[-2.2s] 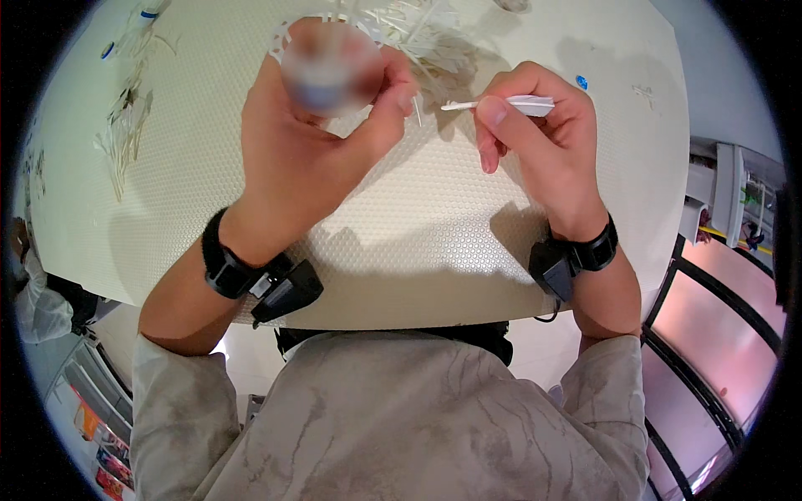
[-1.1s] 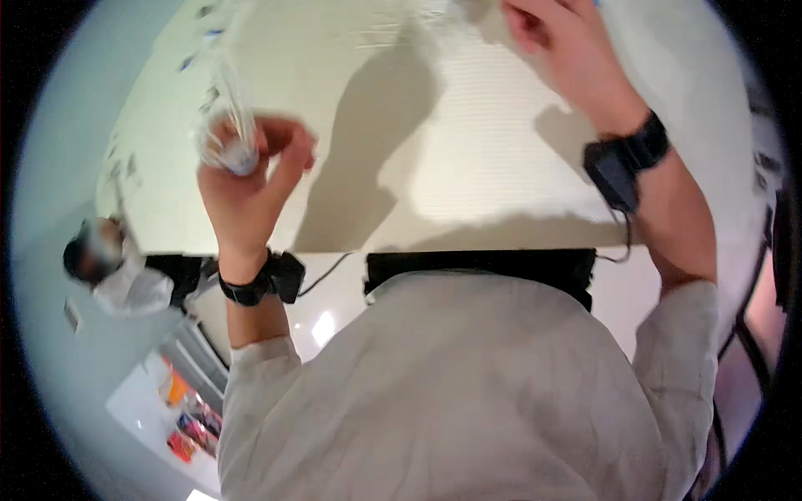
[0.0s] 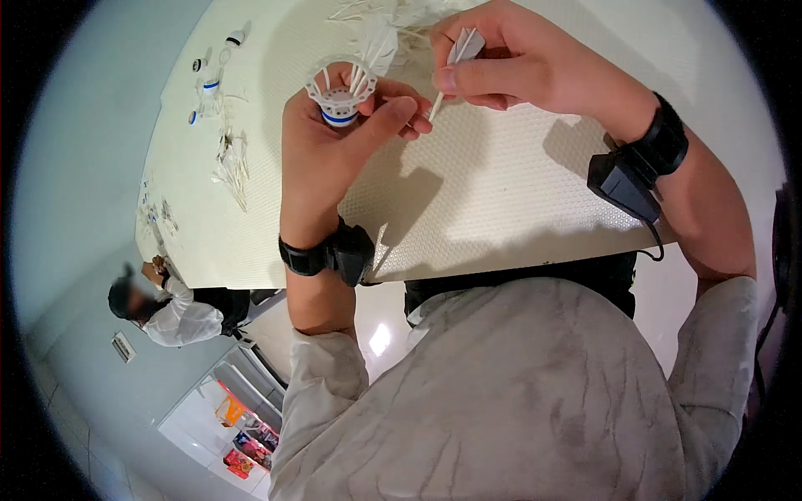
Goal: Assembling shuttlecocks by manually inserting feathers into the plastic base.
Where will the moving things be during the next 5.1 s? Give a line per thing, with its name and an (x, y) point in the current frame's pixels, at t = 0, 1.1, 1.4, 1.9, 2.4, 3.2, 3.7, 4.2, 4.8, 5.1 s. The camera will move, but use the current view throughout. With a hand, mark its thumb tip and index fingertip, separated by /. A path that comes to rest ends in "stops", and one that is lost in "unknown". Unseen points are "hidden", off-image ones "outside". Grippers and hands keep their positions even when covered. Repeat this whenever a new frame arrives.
white plastic shuttlecock base with blue band: (340, 95) (340, 93) (331, 88) (305, 96) (249, 284) (352, 84) (373, 84) (372, 85) (384, 93) (377, 90)
white feather: (455, 63) (456, 69) (457, 64) (460, 52) (454, 37) (473, 68) (474, 74) stops
left hand: (406, 100)/(382, 105) (413, 114)/(378, 90) (410, 109)/(369, 79) (378, 90)/(337, 78) (278, 286)/(266, 285) (411, 101)/(384, 93) (425, 123)/(403, 90) stops
right hand: (441, 84)/(451, 98) (449, 96)/(446, 100) (451, 89)/(450, 89) (443, 70)/(449, 78) (425, 60)/(446, 73) (460, 94)/(461, 95) (461, 98)/(463, 100) (460, 104)/(461, 101) (464, 109)/(454, 103) (467, 110)/(462, 103)

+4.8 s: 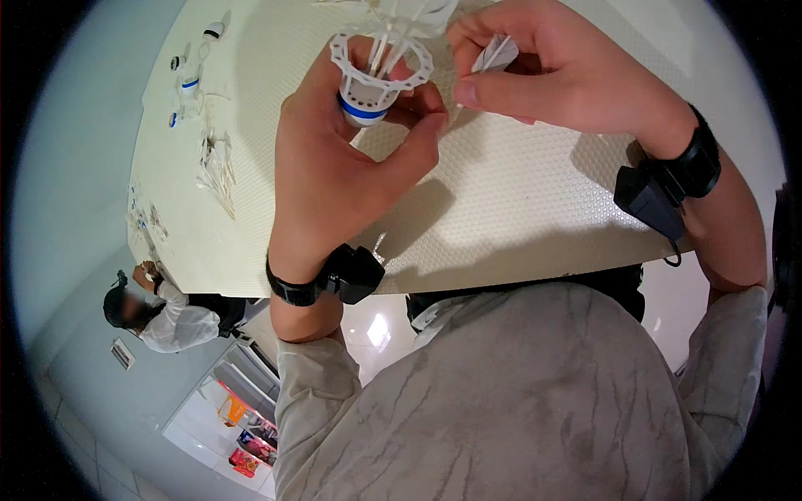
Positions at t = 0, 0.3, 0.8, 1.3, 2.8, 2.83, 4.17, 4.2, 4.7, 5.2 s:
white plastic shuttlecock base with blue band: (373, 83) (366, 80) (323, 75) (339, 78) (310, 78) (318, 76) (317, 117) (317, 115) (376, 77) (383, 78)
white feather: (485, 66) (484, 63) (484, 52) (484, 52) (477, 32) (482, 26) (430, 32) (430, 21) (429, 12) (431, 6)
left hand: (431, 120)/(404, 80) (427, 116)/(403, 77) (401, 99)/(371, 58) (415, 106)/(381, 65) (393, 88)/(357, 58) (390, 86)/(359, 61) (388, 88)/(350, 92) (388, 86)/(352, 85) (402, 82)/(377, 51) (402, 84)/(379, 47)
right hand: (470, 100)/(457, 93) (473, 102)/(466, 93) (469, 78)/(473, 81) (467, 82)/(471, 86) (457, 48)/(468, 67) (456, 39)/(467, 61) (455, 16)/(451, 23) (462, 4)/(456, 13) outside outside

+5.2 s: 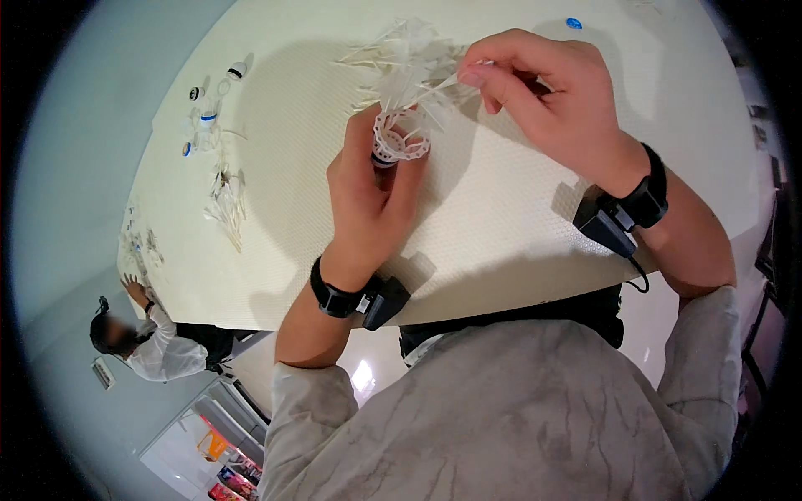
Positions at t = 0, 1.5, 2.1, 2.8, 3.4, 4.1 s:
white plastic shuttlecock base with blue band: (399, 138) (399, 145) (397, 152) (402, 157) (408, 159) (308, 117)
white feather: (447, 83) (429, 96) (426, 109) (429, 119) (432, 123) hidden
left hand: (414, 145)/(397, 110) (414, 152)/(404, 117) (415, 160)/(400, 129) (417, 164)/(403, 122) (423, 166)/(410, 133) (337, 113)/(328, 105)
right hand: (476, 69)/(468, 68) (454, 81)/(443, 82) (449, 95)/(448, 90) (444, 112)/(452, 107) (445, 115)/(456, 119) (465, 32)/(461, 28)

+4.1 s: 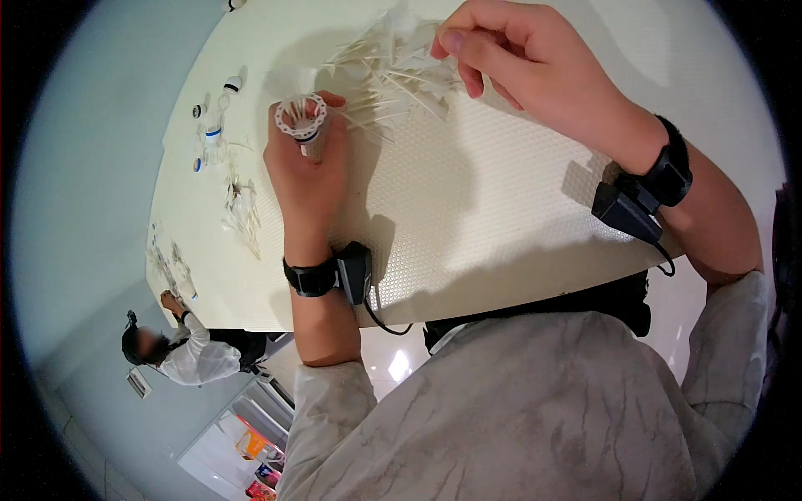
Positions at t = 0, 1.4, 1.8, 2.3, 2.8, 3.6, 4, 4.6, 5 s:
white plastic shuttlecock base with blue band: (305, 123) (292, 138) (312, 154) (313, 156) (315, 158) (318, 162) (382, 154) (383, 149) (388, 148)
white feather: (383, 116) (391, 118) (415, 110) (421, 105) (416, 112) (423, 83) (433, 91) (439, 87) (439, 84)
left hand: (333, 115)/(322, 109) (344, 134)/(324, 134) (376, 141)/(341, 134) (381, 137)/(346, 138) (382, 139)/(339, 139) (387, 139)/(350, 141) (404, 146)/(387, 133) (405, 144)/(386, 122) (407, 143)/(392, 124)
right hand: (440, 15)/(438, 11) (451, 50)/(451, 67) (435, 137)/(436, 118) (432, 115)/(434, 113) (431, 164)/(430, 112) (441, 71)/(440, 83) (455, 73)/(457, 77) (458, 71)/(467, 64) (453, 72)/(464, 62)

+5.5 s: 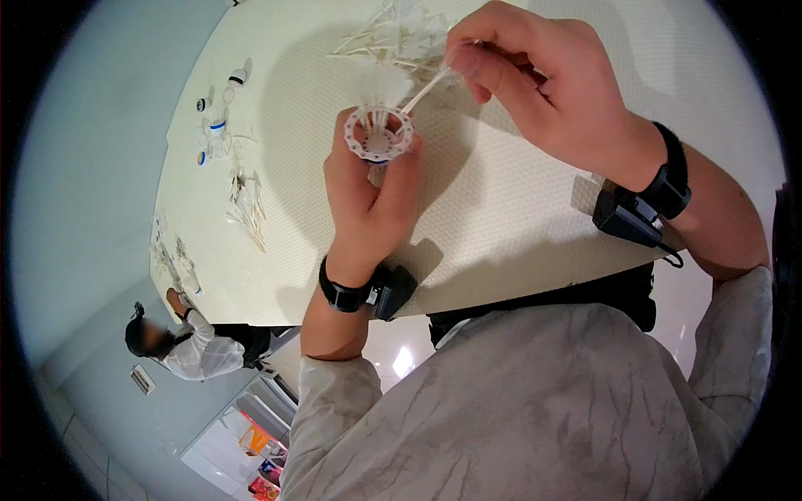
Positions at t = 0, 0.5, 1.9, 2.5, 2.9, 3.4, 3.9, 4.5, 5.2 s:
white plastic shuttlecock base with blue band: (378, 135) (355, 181) (398, 160) (418, 161) (416, 157) (430, 162) (428, 166) (424, 160) (311, 122)
white feather: (440, 76) (471, 112) (481, 96) (483, 93) (476, 113) (465, 122) (465, 130) (452, 122) hidden
left hand: (409, 135)/(393, 123) (444, 174)/(400, 157) (424, 149)/(393, 138) (432, 153)/(406, 110) (434, 159)/(414, 128) (447, 157)/(413, 150) (449, 161)/(419, 116) (443, 152)/(418, 108) (357, 124)/(342, 104)
right hand: (459, 55)/(464, 52) (482, 80)/(479, 108) (503, 68)/(503, 89) (499, 74)/(515, 82) (495, 97)/(488, 87) (485, 118)/(490, 107) (478, 129)/(491, 116) (459, 121)/(483, 119) (459, 88)/(441, 57)

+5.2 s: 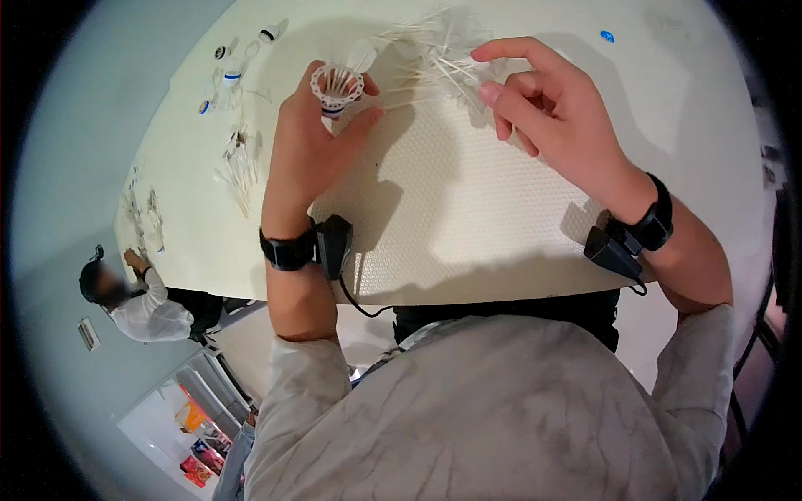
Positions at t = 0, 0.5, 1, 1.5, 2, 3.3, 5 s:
white plastic shuttlecock base with blue band: (336, 91) (346, 100) (382, 110) (394, 125) (389, 135) (411, 134) (397, 139)
white feather: (420, 101) (439, 113) (470, 94) (472, 101) (476, 103) (475, 91) (445, 105)
left hand: (379, 105)/(370, 83) (387, 116)/(377, 106) (420, 126)/(405, 110) (428, 126)/(431, 134) (430, 131)/(428, 134) (436, 133)/(415, 106) (419, 136)/(403, 101)
right hand: (487, 94)/(476, 65) (477, 123)/(466, 87) (486, 92)/(481, 100) (492, 97)/(473, 93) (481, 119)/(462, 81) (491, 86)/(481, 77) (458, 102)/(459, 99)

